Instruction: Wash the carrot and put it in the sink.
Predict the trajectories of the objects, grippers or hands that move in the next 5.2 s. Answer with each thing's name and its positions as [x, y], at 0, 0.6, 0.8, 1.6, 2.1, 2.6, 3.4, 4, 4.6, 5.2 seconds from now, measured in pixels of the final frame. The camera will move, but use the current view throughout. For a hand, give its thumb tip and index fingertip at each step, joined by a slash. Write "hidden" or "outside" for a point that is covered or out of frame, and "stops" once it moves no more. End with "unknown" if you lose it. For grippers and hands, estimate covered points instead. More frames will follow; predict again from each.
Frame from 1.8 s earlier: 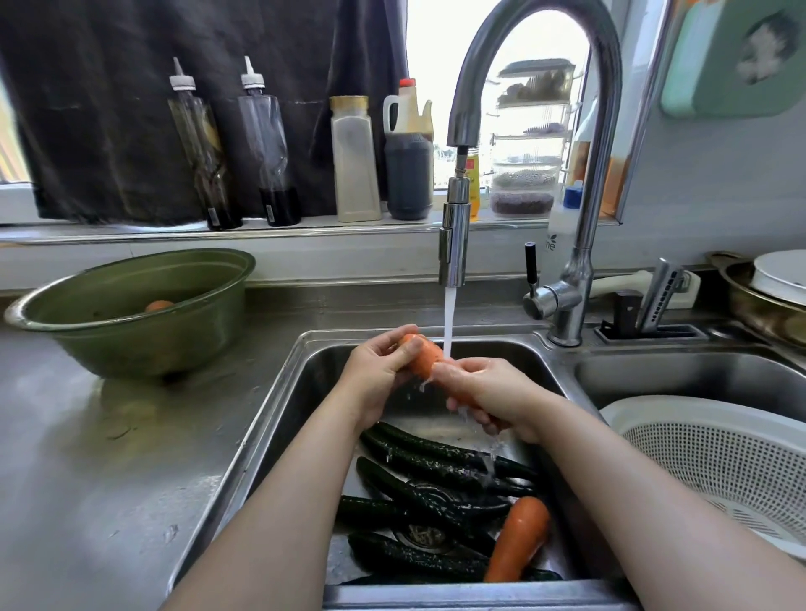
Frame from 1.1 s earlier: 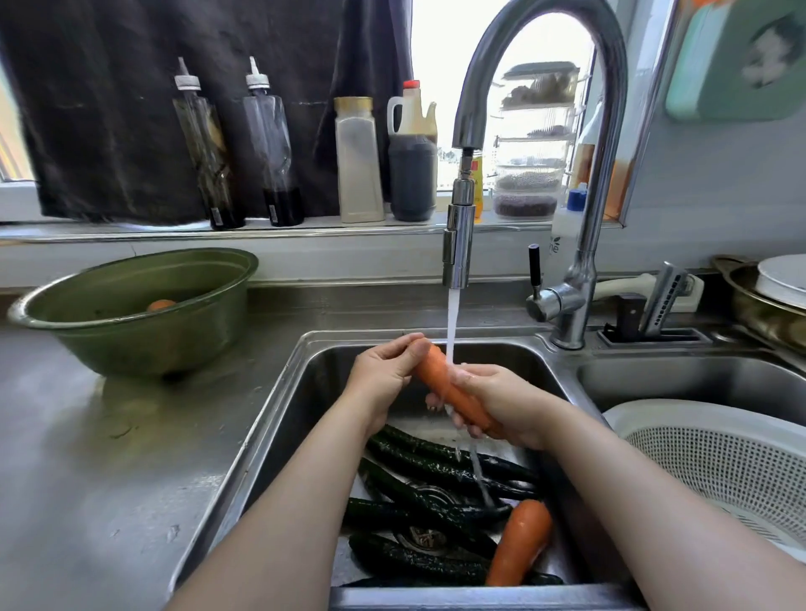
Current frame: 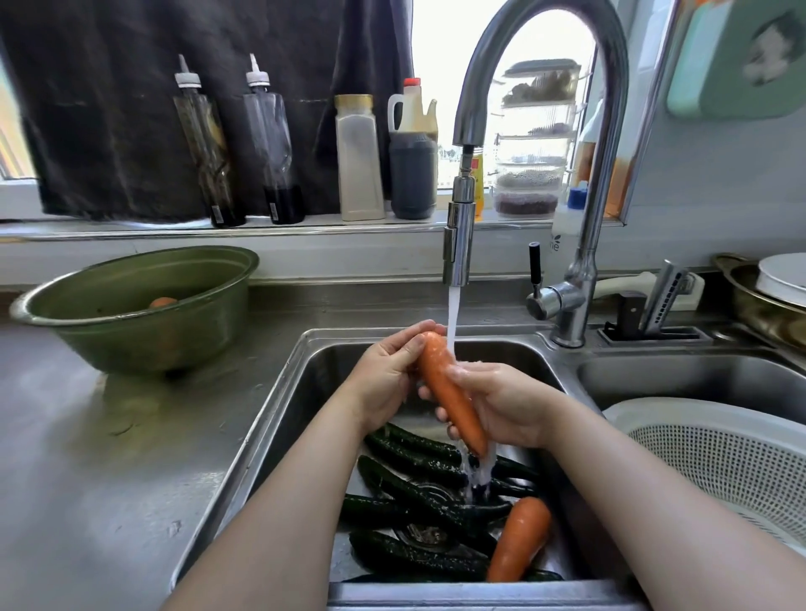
orange carrot: [453, 393] [453, 394] [445, 399] [465, 406] [470, 405] [467, 405] [463, 398] stops
left hand: [425, 339]/[443, 329] [429, 341]/[442, 324] [436, 336]/[449, 330] [456, 351]/[462, 337] [449, 350]/[458, 337] [436, 344]/[452, 338] [437, 349]/[440, 332] [435, 349]/[437, 329] [433, 338]/[448, 337] [431, 343]/[446, 335]
right hand: [443, 367]/[420, 375] [442, 374]/[419, 363] [435, 389]/[420, 384] [455, 388]/[437, 389] [453, 356]/[435, 393] [453, 377]/[429, 366] [440, 349]/[426, 370] [435, 382]/[425, 361] [432, 390]/[429, 391] [442, 388]/[427, 387]

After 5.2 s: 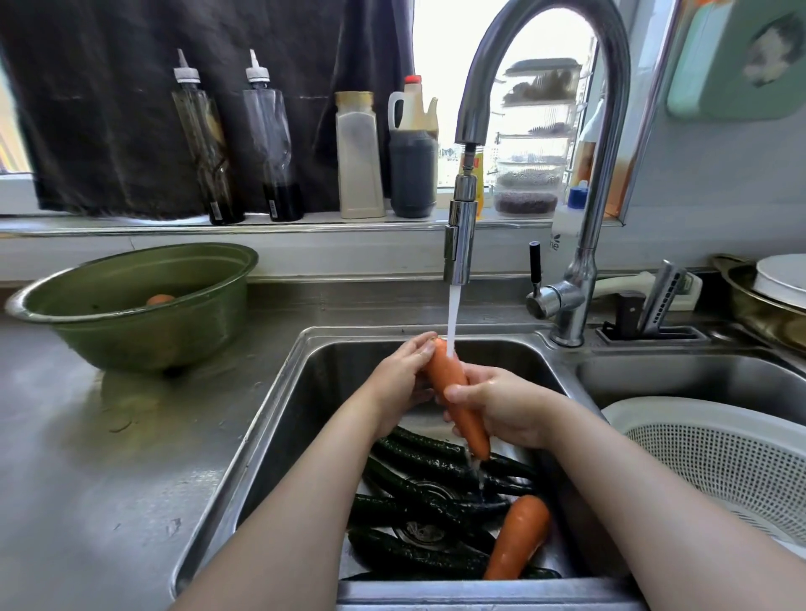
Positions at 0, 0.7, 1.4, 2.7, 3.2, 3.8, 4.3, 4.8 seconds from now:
orange carrot: [460, 398] [480, 378] [474, 380] [462, 376] [458, 371] [461, 379] stops
left hand: [431, 342]/[447, 334] [453, 341]/[459, 343] [447, 354]/[462, 354] [454, 361]/[454, 353] [454, 345]/[447, 366] [441, 386]/[457, 368] [444, 376]/[459, 366] [444, 373]/[460, 363]
right hand: [442, 386]/[427, 385] [460, 400]/[468, 372] [468, 398]/[464, 375] [461, 396]/[462, 364] [446, 396]/[451, 352] [455, 405]/[455, 352] stops

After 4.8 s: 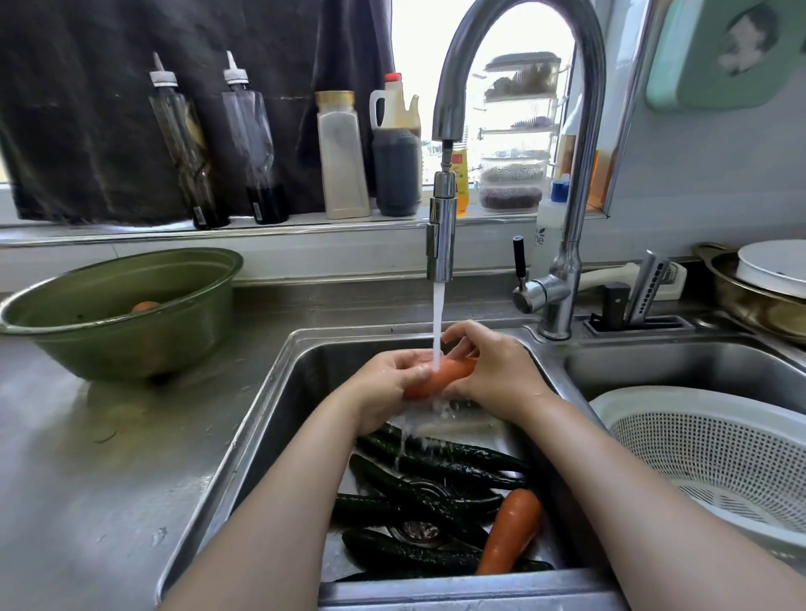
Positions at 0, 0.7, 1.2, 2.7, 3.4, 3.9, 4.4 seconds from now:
left hand: [432, 371]/[447, 360] [435, 385]/[436, 364] [432, 367]/[436, 359] [449, 360]/[431, 366] [438, 357]/[428, 370] [437, 355]/[451, 371] [435, 379]/[445, 373]
right hand: [442, 398]/[442, 344] [450, 391]/[452, 362] [445, 395]/[450, 365] [440, 385]/[440, 364] [442, 376]/[441, 357] [482, 326]/[483, 335] [462, 335]/[464, 340]

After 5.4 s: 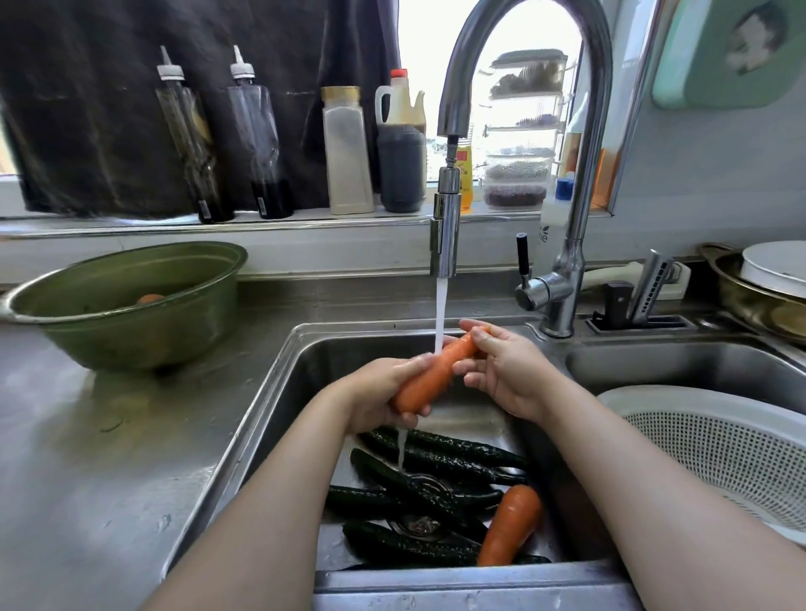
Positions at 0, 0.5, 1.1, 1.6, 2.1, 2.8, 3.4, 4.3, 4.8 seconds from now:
left hand: [437, 357]/[443, 377] [439, 361]/[443, 362] [434, 349]/[448, 365] [448, 350]/[449, 356] [438, 349]/[441, 365] [438, 340]/[437, 368] [446, 351]/[449, 359] [442, 346]/[449, 361] [434, 347]/[444, 366]
right hand: [468, 330]/[454, 327] [467, 324]/[468, 329] [454, 341]/[456, 329] [455, 341]/[455, 331] [449, 345]/[451, 336] [452, 342]/[454, 335] [455, 339]/[458, 335] [451, 336]/[453, 335] [447, 327]/[450, 340]

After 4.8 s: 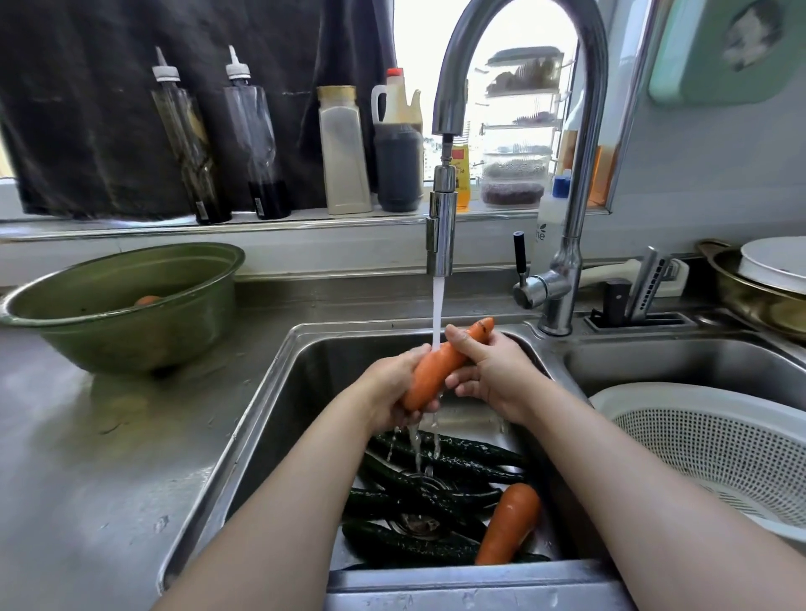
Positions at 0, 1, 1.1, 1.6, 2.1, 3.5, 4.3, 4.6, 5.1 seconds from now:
orange carrot: [442, 365] [404, 395] [404, 394] [418, 383] [412, 381] [411, 378] [429, 377] stops
left hand: [431, 346]/[441, 365] [423, 363]/[419, 398] [417, 361]/[417, 395] [414, 361]/[425, 382] [408, 353]/[417, 379] [387, 319]/[385, 358] [405, 327]/[409, 347] [391, 324]/[402, 345] [391, 323]/[404, 345]
right hand: [444, 326]/[448, 338] [444, 330]/[425, 354] [444, 334]/[423, 355] [431, 352]/[430, 354] [428, 348]/[424, 361] [419, 374]/[418, 382] [416, 364]/[434, 393] [434, 375]/[425, 386] [433, 367]/[423, 389]

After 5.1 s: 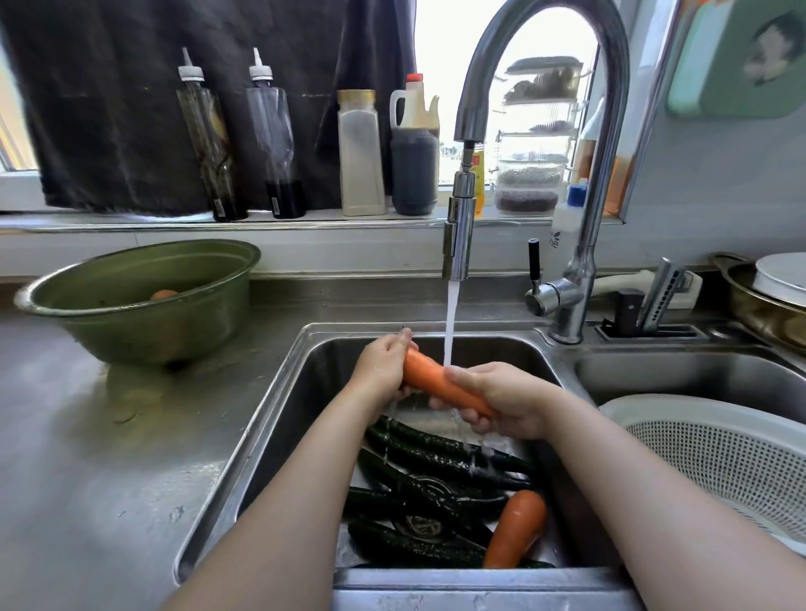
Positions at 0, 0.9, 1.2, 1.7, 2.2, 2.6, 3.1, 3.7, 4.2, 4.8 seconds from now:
orange carrot: [442, 384] [429, 363] [435, 369] [428, 375] [420, 375] [424, 365] [427, 361] [432, 365] [404, 365] [421, 406]
left hand: [403, 325]/[416, 348] [407, 319]/[406, 329] [414, 327]/[412, 330] [409, 323]/[405, 344] [396, 318]/[396, 346] [413, 315]/[409, 347] [411, 318]/[409, 324] [409, 316]/[409, 316] [370, 334]/[371, 364] [436, 369]/[441, 416]
right hand: [444, 371]/[434, 392] [437, 360]/[440, 386] [440, 360]/[440, 391] [438, 380]/[428, 393] [425, 379]/[419, 396] [425, 356]/[434, 394] [433, 360]/[432, 378] [439, 373]/[430, 376] [449, 358]/[435, 348] [450, 334]/[440, 349]

